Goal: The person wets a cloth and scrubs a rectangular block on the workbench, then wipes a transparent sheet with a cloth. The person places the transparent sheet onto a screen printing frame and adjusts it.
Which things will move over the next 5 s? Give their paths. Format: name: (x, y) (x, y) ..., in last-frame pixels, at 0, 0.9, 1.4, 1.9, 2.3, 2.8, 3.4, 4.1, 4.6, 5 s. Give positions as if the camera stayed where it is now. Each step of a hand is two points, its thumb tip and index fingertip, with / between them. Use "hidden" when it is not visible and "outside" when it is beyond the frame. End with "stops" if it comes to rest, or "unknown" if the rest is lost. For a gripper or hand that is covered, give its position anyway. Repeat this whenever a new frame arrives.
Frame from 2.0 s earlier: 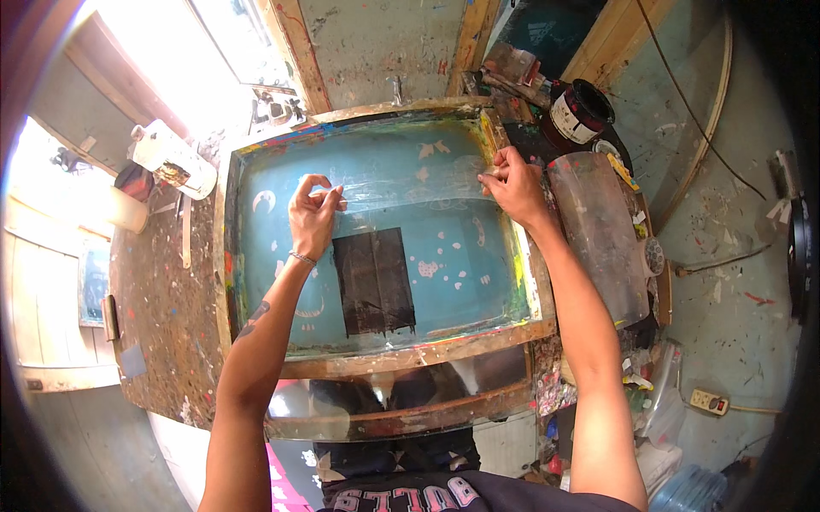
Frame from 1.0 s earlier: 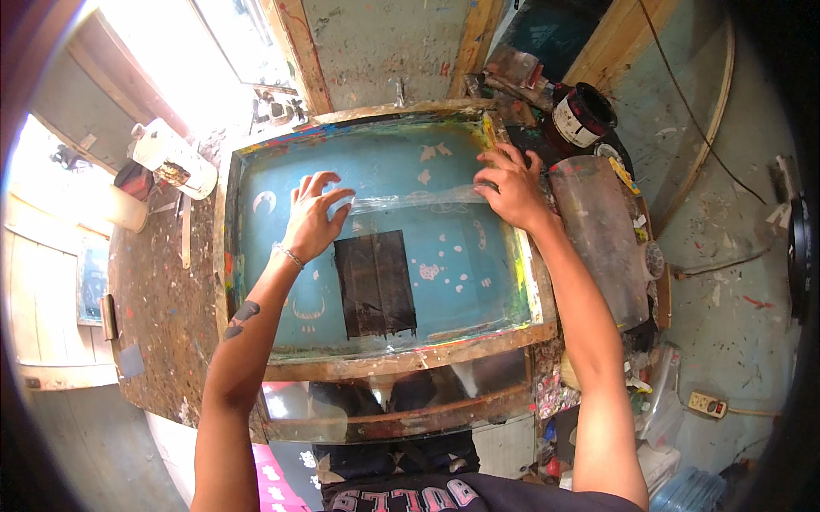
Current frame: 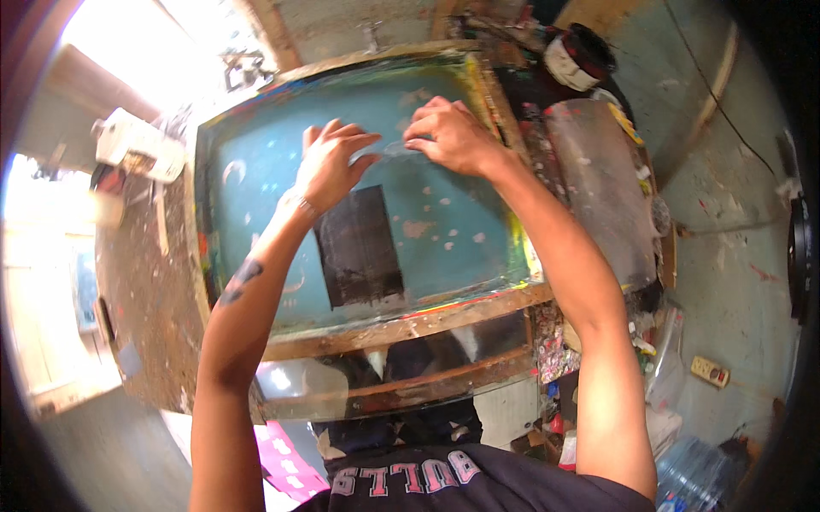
black cloth: (644, 303) (644, 303) (644, 303) (653, 275) (738, 325) (748, 398) (360, 403) (350, 404) (346, 401) (322, 373)
white plastic bottle: (141, 146) (141, 146) (141, 146) (141, 146) (141, 146) (141, 146) (141, 146) (141, 146) (141, 146) (140, 168)
left hand: (373, 159)/(378, 139) (210, 395)/(201, 389) (249, 384)/(245, 372) (267, 383)/(259, 369) (315, 382)/(318, 373) (449, 415)/(451, 377) (364, 386)/(347, 366) (336, 401)/(342, 392) (144, 180)/(117, 185) (143, 150)/(122, 158)
right hand: (411, 146)/(405, 136) (645, 271)/(643, 266) (677, 315)/(675, 306) (662, 270)/(666, 273) (765, 295)/(769, 280) (772, 347)/(775, 322) (380, 432)/(367, 420) (351, 424)/(332, 411) (364, 382)/(348, 364) (334, 356)/(325, 336)

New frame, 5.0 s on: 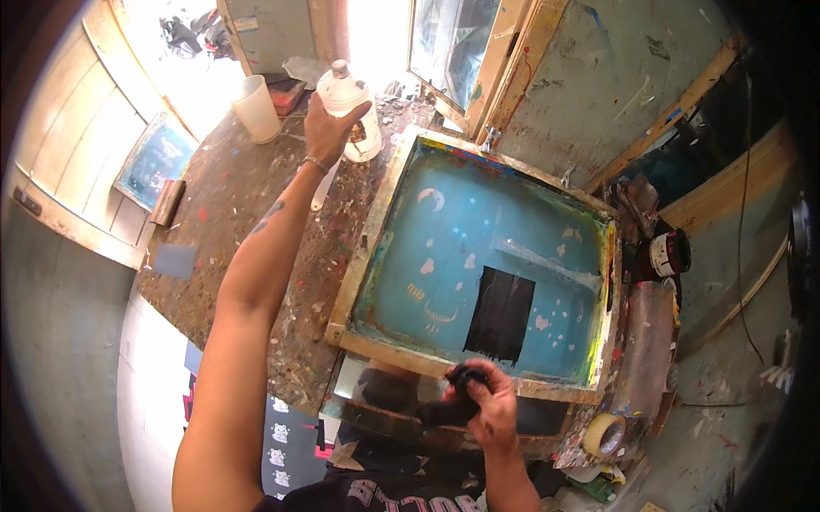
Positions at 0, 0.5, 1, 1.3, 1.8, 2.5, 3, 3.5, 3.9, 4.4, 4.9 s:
black cloth: (459, 390) (341, 241) (309, 258) (311, 261) (311, 260) (315, 230) (341, 221) (337, 241) (347, 260) (367, 277) (354, 304)
white plastic bottle: (350, 115) (230, 246) (208, 281) (201, 278) (199, 273) (211, 235) (237, 159) (239, 165) stops
wooden squeegee block: (167, 202) (167, 202) (167, 202) (167, 202) (167, 202) (167, 202) (167, 202) (174, 195) (167, 199) (234, 304) (257, 343)
left hand: (367, 106)/(333, 89) (261, 255)/(224, 196) (248, 287)/(219, 229) (246, 286)/(226, 224) (243, 281)/(227, 220) (246, 241)/(213, 185) (259, 137)/(219, 135) (191, 187)/(175, 180) (168, 207)/(164, 203) (222, 329)/(212, 311) (244, 360)/(238, 351)
right hand: (468, 381)/(464, 364) (321, 201)/(312, 190) (278, 231)/(269, 218) (287, 235)/(275, 222) (291, 232)/(279, 218) (295, 194)/(286, 182) (329, 189)/(314, 178) (323, 215)/(310, 204) (334, 228)/(320, 215) (355, 253)/(338, 236) (344, 284)/(326, 270)

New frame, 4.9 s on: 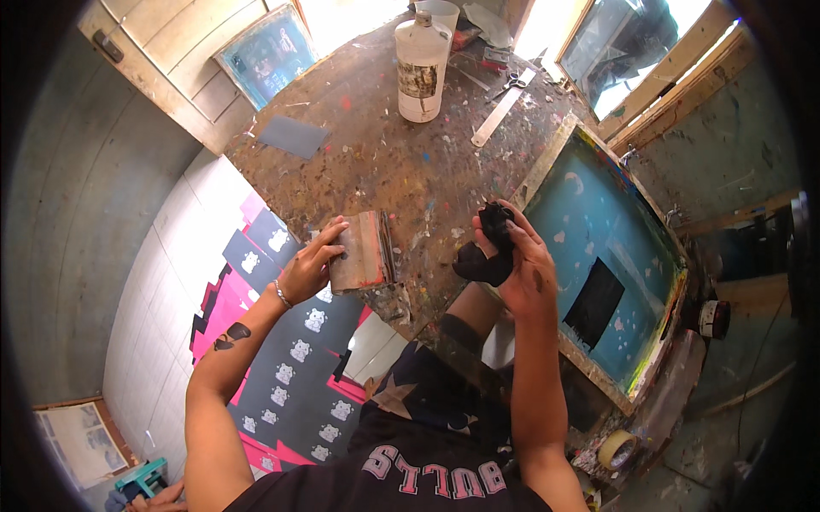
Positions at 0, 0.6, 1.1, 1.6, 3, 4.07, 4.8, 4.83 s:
black cloth: (491, 246) (414, 226) (462, 266) (394, 249) (393, 247) (447, 263) (455, 268) (453, 270)
left hand: (336, 263)/(341, 251) (355, 241)/(340, 212) (355, 247)/(343, 216) stops
right hand: (513, 222)/(496, 202) (414, 218)/(412, 206) (391, 249)/(385, 240) (391, 223)/(388, 213) (395, 221)/(392, 213) (393, 265)/(390, 258) (399, 267)/(394, 258) (400, 274)/(395, 265)

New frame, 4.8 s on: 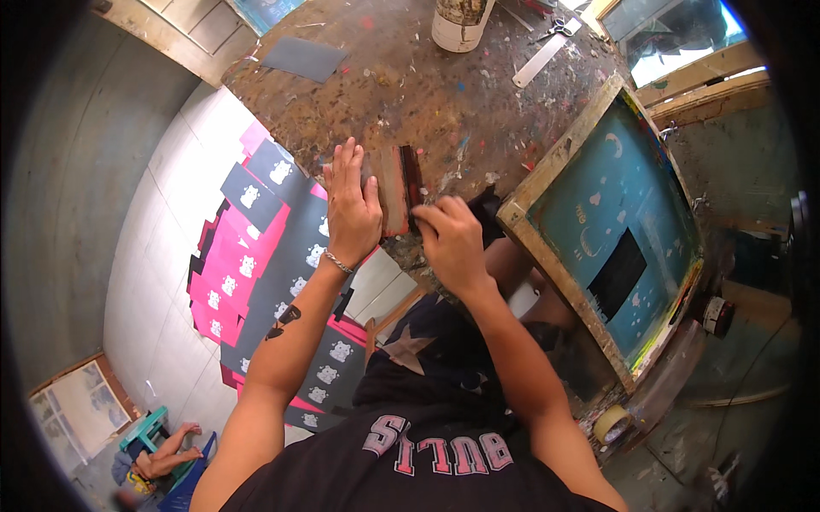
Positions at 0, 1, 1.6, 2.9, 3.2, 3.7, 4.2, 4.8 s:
black cloth: (482, 212) (421, 180) (431, 194) (425, 169) (397, 179) (395, 187) (424, 233) (479, 236)
wooden squeegee block: (391, 191) hidden (391, 186) (384, 183) (376, 187) (378, 185) (389, 180) (377, 175)
right hand: (422, 212)/(417, 201) (429, 155)/(422, 143) (438, 192)/(415, 152) (444, 153)/(435, 130) (421, 146)/(411, 127) (419, 176)/(408, 161) (461, 242)/(449, 222) (500, 230)/(489, 203)

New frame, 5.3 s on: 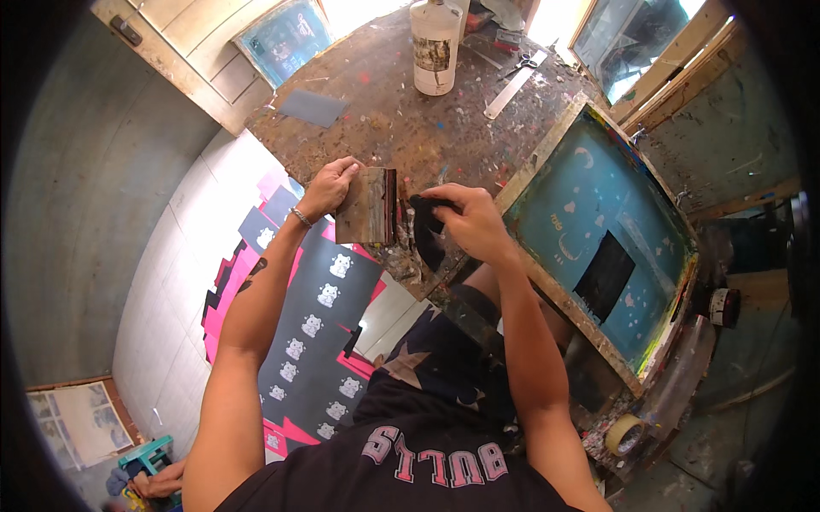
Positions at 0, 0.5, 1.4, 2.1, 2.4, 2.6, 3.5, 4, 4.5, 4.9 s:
black cloth: (428, 228) (412, 224) (409, 230) (399, 221) (402, 231) (403, 233) (395, 217) (393, 252) (410, 166) (389, 202)
left hand: (355, 167)/(360, 172) (368, 179)/(363, 162) stops
right hand: (439, 211)/(426, 194) (404, 185)/(396, 175) (405, 190)/(399, 182) (404, 204)/(399, 194) (405, 194)/(400, 185) (406, 187)/(403, 177) (400, 215)/(397, 205) (400, 249)/(398, 239) (428, 148)/(423, 135) (401, 203)/(397, 186)

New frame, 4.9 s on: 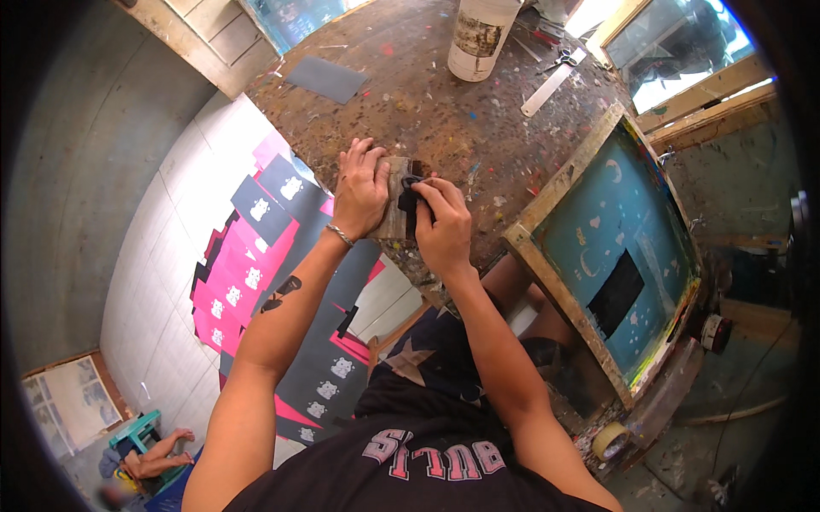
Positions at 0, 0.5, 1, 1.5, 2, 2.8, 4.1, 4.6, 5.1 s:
black cloth: (410, 196) (411, 214) (471, 194) (410, 162) (411, 223) (427, 139) (417, 170) (407, 163) (417, 234)
left hand: (385, 163)/(382, 149) (385, 162)/(381, 150) (369, 156)/(368, 151) (377, 159)/(376, 151) stops
right hand: (423, 198)/(421, 178) (418, 224)/(414, 205) (483, 196)/(480, 177) (421, 161)/(418, 139) (423, 239)/(416, 217) (436, 145)/(429, 129) (425, 163)/(427, 150) (411, 174)/(407, 150) (423, 248)/(415, 226)

